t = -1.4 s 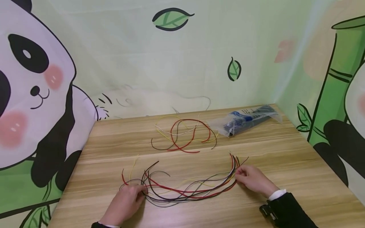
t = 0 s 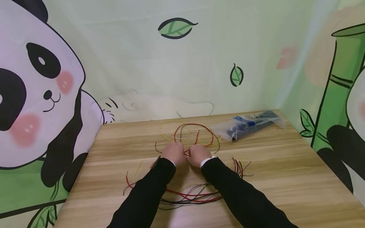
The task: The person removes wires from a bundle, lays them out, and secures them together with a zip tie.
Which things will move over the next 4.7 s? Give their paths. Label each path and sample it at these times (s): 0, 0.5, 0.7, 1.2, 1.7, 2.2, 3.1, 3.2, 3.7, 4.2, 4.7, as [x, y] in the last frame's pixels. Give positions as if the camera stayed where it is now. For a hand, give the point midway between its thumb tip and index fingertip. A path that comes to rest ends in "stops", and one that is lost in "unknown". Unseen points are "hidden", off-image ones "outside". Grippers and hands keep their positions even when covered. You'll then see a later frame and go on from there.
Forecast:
long red wire: [182, 125] [183, 124] [184, 124] [184, 126] [187, 126] [189, 125] [193, 133] [190, 135] [189, 149] [215, 142] [247, 139]
right hand: [187, 154] [190, 151] [190, 152] [192, 155] [196, 160] [198, 160] [214, 153] [217, 151] [231, 143] [274, 128] [308, 127]

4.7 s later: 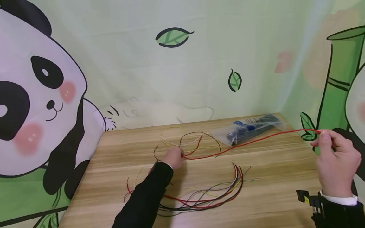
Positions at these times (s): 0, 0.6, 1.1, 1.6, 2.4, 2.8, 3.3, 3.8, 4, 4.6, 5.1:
long red wire: [245, 144] [223, 187] [200, 190] [193, 196] [190, 200] stops
left hand: [181, 154] [157, 158] [133, 164] [132, 177] [134, 180] [134, 180] [140, 177] [149, 172] [166, 165] [184, 154] [182, 156]
right hand: [306, 131] [279, 140] [260, 154] [248, 170] [238, 177] [235, 177] [236, 177] [228, 170] [211, 164] [192, 168] [193, 166]

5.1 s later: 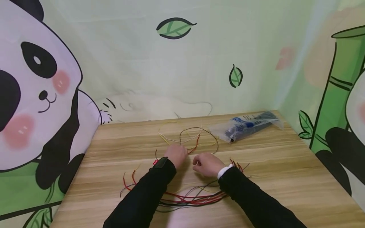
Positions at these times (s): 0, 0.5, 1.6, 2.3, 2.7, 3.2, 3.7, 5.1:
short red wire: [192, 151] [184, 146] [189, 172] [197, 193] [198, 194] [200, 194] stops
yellow wire: [177, 142] [177, 142] [177, 142] [177, 142] [177, 142] [177, 142] [177, 142] [190, 147]
left hand: [180, 152] [174, 144] [171, 169] [179, 185] [181, 186] [184, 188] [172, 171] [183, 148]
right hand: [190, 163] [193, 160] [193, 164] [204, 181] [205, 183] [208, 182] [224, 150] [194, 146]

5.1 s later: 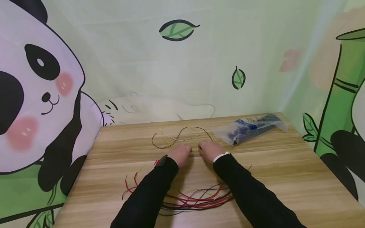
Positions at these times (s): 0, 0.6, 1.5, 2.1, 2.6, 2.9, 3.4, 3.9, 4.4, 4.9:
yellow wire: [194, 149] [189, 139] [200, 136] [202, 140] [201, 157] [200, 181] [195, 188] stops
left hand: [186, 150] [174, 151] [160, 152] [150, 154] [141, 155] [139, 160] [135, 167] [130, 167] [131, 169] [173, 160]
right hand: [197, 148] [202, 143] [234, 126] [252, 125] [252, 136] [248, 155] [241, 170] [235, 178] [233, 178] [210, 158]

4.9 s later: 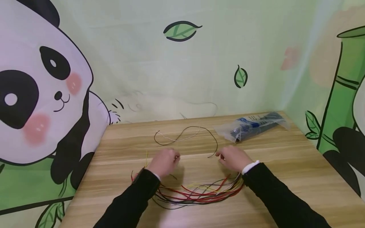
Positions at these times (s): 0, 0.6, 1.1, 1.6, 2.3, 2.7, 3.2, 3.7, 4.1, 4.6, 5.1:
thin black wire: [186, 128] [186, 128] [187, 127] [187, 128] [206, 141] [206, 152] [175, 158] [150, 157] [155, 173] [173, 179] [181, 187]
left hand: [176, 156] [200, 153] [205, 151] [201, 151] [169, 155] [143, 167] [107, 172] [84, 168] [89, 165] [116, 154] [129, 158]
right hand: [212, 155] [211, 152] [208, 150] [206, 151] [207, 152] [206, 150] [205, 148] [210, 146] [210, 146] [223, 156] [235, 170]

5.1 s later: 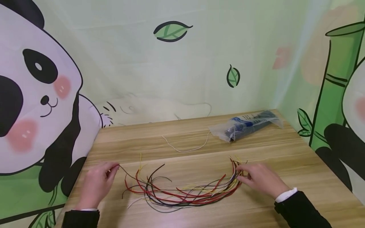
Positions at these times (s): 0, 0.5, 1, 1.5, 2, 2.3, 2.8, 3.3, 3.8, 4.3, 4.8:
thin white wire: [187, 151] [187, 151] [187, 151] [187, 151] [187, 151] [187, 151] [187, 151] [196, 147] [198, 147] [200, 148] [189, 158]
left hand: [121, 161] [128, 165] [122, 169] [121, 167] [125, 167] [133, 163] [158, 150] [184, 149] [187, 150] [188, 151] [177, 158]
right hand: [230, 170] [235, 172] [235, 175] [232, 175] [232, 173] [229, 171] [211, 153] [200, 147] [198, 146] [196, 149] [199, 154]

